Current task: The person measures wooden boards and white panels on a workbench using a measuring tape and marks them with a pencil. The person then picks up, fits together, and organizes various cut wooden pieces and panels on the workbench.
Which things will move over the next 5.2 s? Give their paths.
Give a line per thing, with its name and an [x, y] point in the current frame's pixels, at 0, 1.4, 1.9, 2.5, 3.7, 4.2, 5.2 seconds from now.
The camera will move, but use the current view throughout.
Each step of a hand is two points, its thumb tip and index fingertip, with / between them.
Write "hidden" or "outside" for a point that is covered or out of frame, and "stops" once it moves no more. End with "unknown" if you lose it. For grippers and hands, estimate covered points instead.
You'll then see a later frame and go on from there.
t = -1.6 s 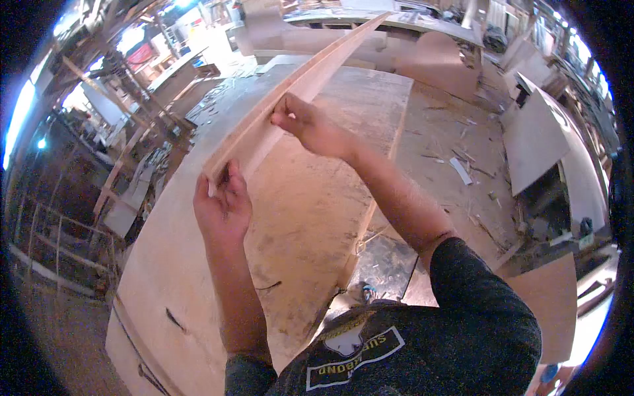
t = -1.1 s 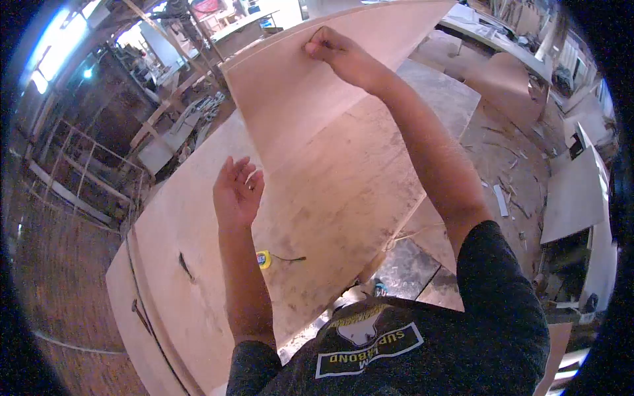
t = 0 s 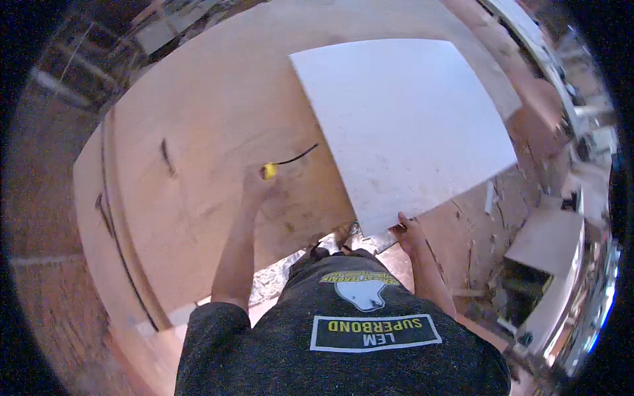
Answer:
yellow tape measure: [268, 171] [318, 240] [369, 227] [370, 216] [357, 215] [359, 215] [338, 227]
left hand: [279, 177]/[269, 166] [318, 229]/[322, 223] [382, 230]/[373, 228] [385, 215]/[369, 216] [383, 206]/[366, 209] [382, 207]/[366, 211] [362, 221]/[345, 226]
right hand: [402, 214]/[399, 215] [317, 254]/[330, 248] [396, 224]/[396, 220] [484, 177]/[480, 180] [472, 163]/[474, 165] [445, 182]/[445, 181] [401, 199]/[405, 194]

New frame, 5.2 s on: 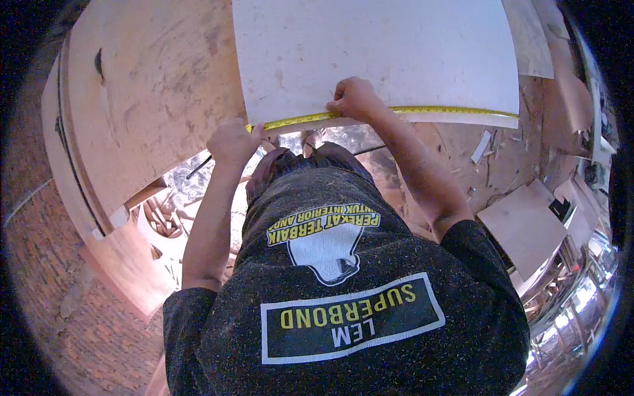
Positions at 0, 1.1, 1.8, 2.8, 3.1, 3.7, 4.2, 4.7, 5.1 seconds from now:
white laminated panel: [376, 49] [376, 49] [376, 49] [395, 4] [386, 14] [432, 55] [442, 12] [446, 13] [443, 42]
yellow tape measure: [246, 129] [269, 150] [408, 94] [514, 34] stops
left hand: [261, 126]/[242, 130] [253, 157]/[254, 152] [441, 77]/[420, 66] [343, 104]/[352, 104] [294, 107]/[305, 104] [183, 106]/[195, 96] [217, 80]/[224, 88] [257, 91]/[263, 82] [311, 105]/[322, 103]
right hand: [330, 106]/[342, 100] [405, 150]/[388, 146] [446, 76]/[428, 75] [518, 95]/[524, 98] [507, 122]/[509, 122] [539, 196]/[532, 182] [569, 222]/[572, 194] [570, 214]/[571, 186] [549, 203]/[548, 169]

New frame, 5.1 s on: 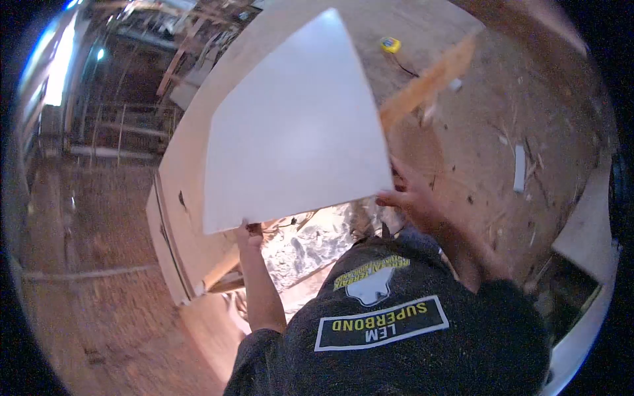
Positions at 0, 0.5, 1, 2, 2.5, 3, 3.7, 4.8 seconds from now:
white laminated panel: [297, 139] [294, 151] [293, 133] [252, 158] stops
left hand: [242, 216]/[248, 214] [279, 225]/[281, 224] [295, 226]/[294, 229] [310, 322]/[314, 323] [326, 340]/[332, 341] [300, 342]/[304, 342] [298, 342]/[303, 344] [288, 338]/[303, 336]
right hand: [379, 197]/[378, 159] [403, 182]/[405, 166] [389, 120]/[391, 105] [292, 240]/[294, 234] [299, 224]/[301, 227] [295, 226]/[296, 228] [277, 228]/[281, 227] [261, 243]/[265, 242]

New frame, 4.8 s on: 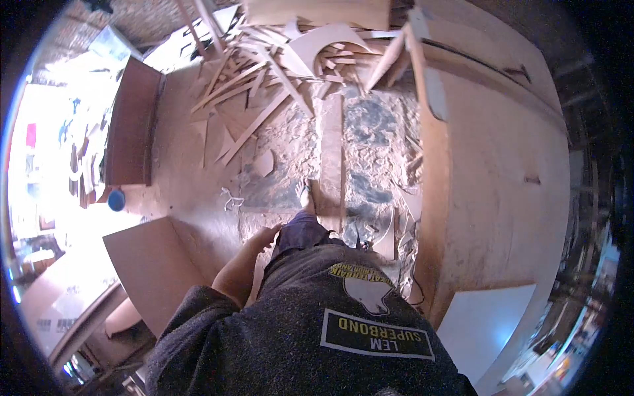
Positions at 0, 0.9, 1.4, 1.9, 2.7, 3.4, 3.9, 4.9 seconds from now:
plywood piece with arch cutout: [317, 42] [317, 42] [317, 42] [317, 42] [310, 49] [294, 28] [263, 14] [442, 74]
left hand: [281, 225]/[276, 234] [254, 126]/[253, 144] [260, 90]/[258, 108] [268, 79]/[248, 88] [263, 83]/[247, 90] [268, 70]/[259, 81] [252, 28]/[261, 32] [377, 5]/[388, 12]
right hand: [414, 293]/[412, 288] [367, 143]/[364, 145] [333, 54]/[338, 55] [313, 75]/[316, 76] [298, 56]/[301, 64] [290, 35]/[294, 40] [253, 25]/[256, 33] [437, 65]/[434, 70]

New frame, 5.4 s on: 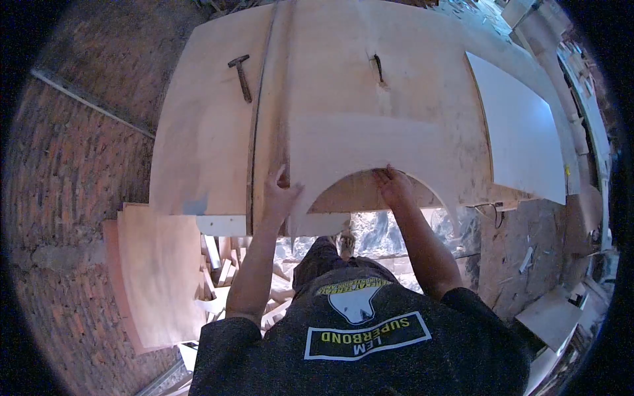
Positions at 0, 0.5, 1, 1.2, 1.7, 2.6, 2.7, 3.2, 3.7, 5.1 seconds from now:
plywood piece with arch cutout: [367, 147] [349, 134] [357, 137] [358, 125] [355, 106] [344, 103] [347, 104] [362, 147] [364, 162] [520, 198]
left hand: [303, 187]/[289, 171] [331, 166]/[310, 140] [327, 157]/[310, 136] [328, 146]/[309, 123] [326, 125]/[309, 105] [325, 125]/[309, 107] [325, 124]/[309, 106] [323, 172]/[307, 151] [329, 219]/[316, 184] [515, 195]/[512, 171]
right hand: [391, 165]/[385, 164] [381, 157]/[384, 162] [425, 188]/[437, 173] [424, 174]/[436, 161] [421, 152]/[432, 140] [335, 99]/[333, 85] [324, 92]/[326, 75] [320, 136]/[325, 115] [420, 210]/[441, 201] [544, 263]/[550, 262]

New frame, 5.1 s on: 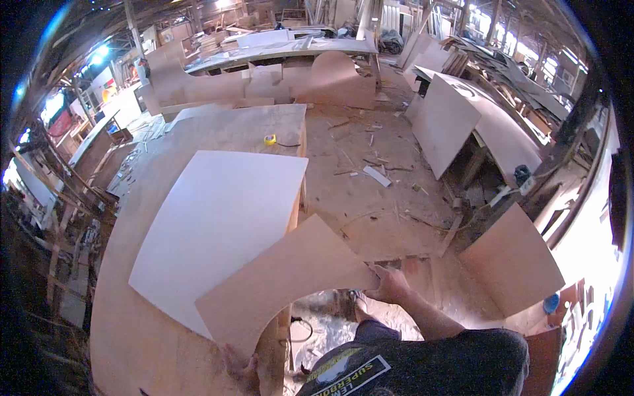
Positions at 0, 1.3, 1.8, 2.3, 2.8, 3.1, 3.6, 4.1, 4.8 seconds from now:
yellow tape measure: [269, 140] [269, 140] [269, 143] [247, 196] [231, 176] [231, 188] [221, 190] [222, 191] [231, 181]
plywood piece with arch cutout: [282, 272] [253, 253] [257, 251] [257, 249] [257, 249] [252, 248] [258, 245] stops
left hand: [255, 356]/[227, 348] [272, 280]/[250, 284] [250, 244]/[228, 250] [243, 202]/[246, 205] [195, 282]/[194, 286] [198, 282]/[200, 306] [202, 265]/[201, 298] [203, 265]/[201, 299] unknown
right hand: [365, 293]/[370, 268] [277, 151]/[281, 142] [264, 143]/[267, 141] [244, 201]/[235, 199] [238, 184]/[237, 184] [230, 192]/[231, 191] [227, 197]/[229, 195] [229, 197]/[230, 196] [230, 187]/[230, 186]

